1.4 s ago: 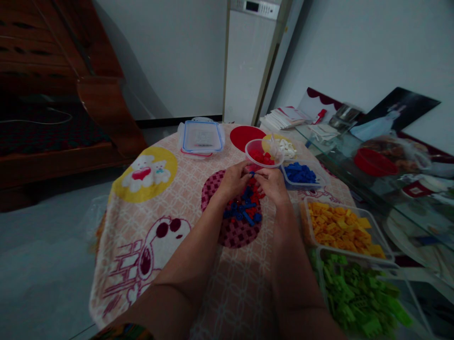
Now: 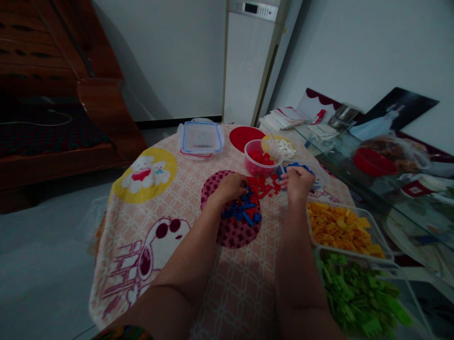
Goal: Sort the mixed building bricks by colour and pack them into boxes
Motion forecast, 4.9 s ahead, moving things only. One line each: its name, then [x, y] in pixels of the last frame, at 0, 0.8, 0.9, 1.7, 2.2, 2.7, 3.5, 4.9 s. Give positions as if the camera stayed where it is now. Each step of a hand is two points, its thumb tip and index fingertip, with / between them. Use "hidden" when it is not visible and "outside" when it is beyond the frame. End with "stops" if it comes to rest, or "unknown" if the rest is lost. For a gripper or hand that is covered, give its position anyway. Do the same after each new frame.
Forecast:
left hand: [245, 192]/[248, 189] [246, 177]/[247, 176] [246, 176]/[247, 175] [250, 193]/[252, 192] [247, 194]/[250, 193] [249, 186]/[253, 186] [251, 177]/[253, 178] [250, 200]/[256, 199]
right hand: [288, 169]/[285, 169] [252, 182]/[251, 185] [251, 183]/[250, 187] [298, 172]/[299, 168] [287, 169]/[286, 167] [269, 173]/[267, 174] [253, 178]/[254, 176] [299, 170]/[303, 165]

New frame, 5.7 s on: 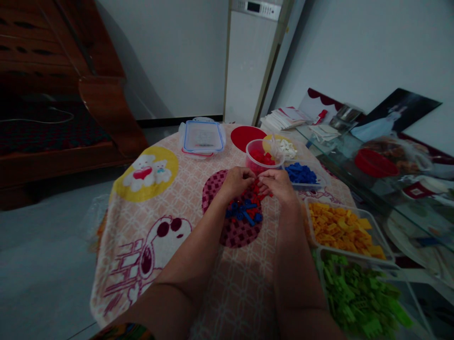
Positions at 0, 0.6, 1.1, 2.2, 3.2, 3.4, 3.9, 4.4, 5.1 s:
clear rectangular box of blue bricks: [302, 177] [302, 177] [302, 177] [292, 175] [292, 176] [295, 176] [301, 175] stops
left hand: [252, 181]/[256, 182] [233, 174]/[236, 173] [235, 174]/[238, 174] stops
right hand: [260, 179]/[258, 179] [261, 183]/[257, 183] [257, 217]/[256, 214] [299, 174]/[294, 169] [299, 170]/[292, 165] [303, 173]/[296, 169] [262, 195]/[258, 198] [249, 203]/[246, 203] [271, 185]/[268, 184]

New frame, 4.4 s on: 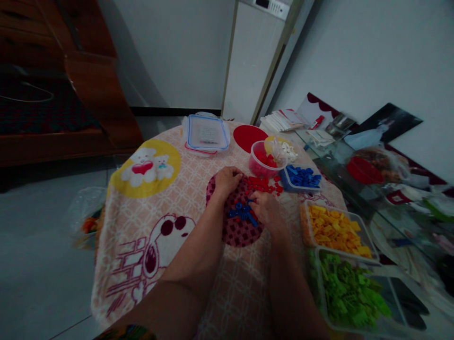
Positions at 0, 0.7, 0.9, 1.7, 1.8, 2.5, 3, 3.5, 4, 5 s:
small blue brick: hidden hidden hidden [255, 197] [263, 193] hidden hidden hidden hidden hidden
narrow blue brick: hidden hidden hidden [252, 208] [252, 208] [252, 208] [251, 206] [282, 180] hidden hidden
right hand: [251, 203]/[249, 203] [274, 187]/[271, 185] [246, 196]/[244, 197] [256, 197]/[255, 198] [265, 191]/[264, 192] [259, 198]/[256, 198] [253, 209]/[253, 210] [281, 183]/[280, 185] [260, 192]/[259, 193] [282, 183]/[284, 184]

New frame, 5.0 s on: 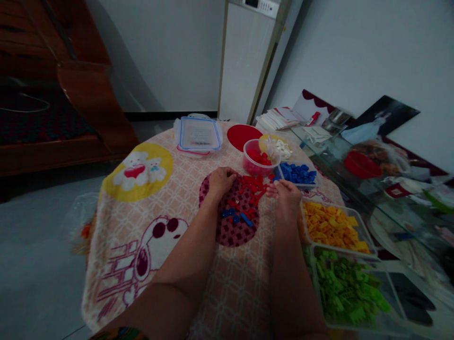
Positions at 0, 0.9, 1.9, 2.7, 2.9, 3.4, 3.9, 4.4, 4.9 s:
long blue brick: [246, 220] [246, 220] [246, 220] [246, 220] [246, 220] [246, 220] [246, 220] [244, 217] [251, 202]
short blue brick: [223, 214] [223, 214] [223, 214] [223, 211] [223, 211] [243, 201] hidden hidden hidden
right hand: [275, 181]/[278, 181] [233, 214]/[230, 213] [290, 181]/[294, 179] [223, 215]/[220, 214] [222, 216]/[222, 215] [244, 195]/[246, 196] [282, 182]/[283, 179] [246, 218]/[245, 215] [250, 206]/[243, 202]

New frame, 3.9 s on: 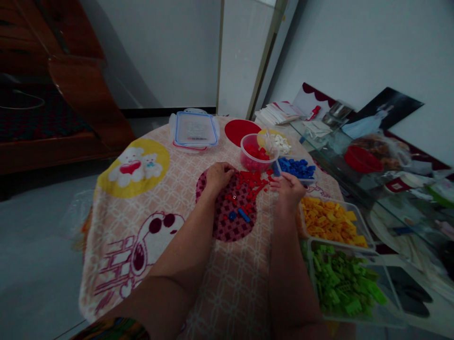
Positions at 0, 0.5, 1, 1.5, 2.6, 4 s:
long blue brick: [243, 215] [241, 212] [248, 197] hidden hidden hidden
left hand: [231, 172]/[232, 170] [231, 172]/[232, 171] [231, 172]/[233, 171] [231, 172]/[233, 170] [231, 171]/[233, 171] [247, 177]/[251, 171]
right hand: [280, 177]/[281, 174] [243, 214]/[242, 210] [247, 202]/[240, 197] [286, 177]/[289, 172] [233, 216]/[231, 218] [261, 177]/[260, 170]

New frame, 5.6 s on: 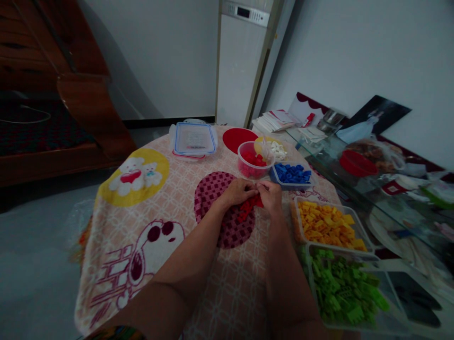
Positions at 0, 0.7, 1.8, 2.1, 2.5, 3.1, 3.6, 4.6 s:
round pink tub of red bricks: [255, 160] [255, 160] [255, 160] [253, 160] [259, 169] stops
bunch of small red bricks: [249, 204] [251, 207] [246, 212] [246, 212] [246, 212] [246, 212] [246, 212] [249, 213]
left hand: [255, 192]/[253, 196] [258, 195]/[261, 191] [248, 179]/[257, 175] [249, 178]/[257, 177] [248, 176]/[251, 178] [248, 201]/[249, 200] [250, 177]/[250, 175] [262, 211]/[263, 209]

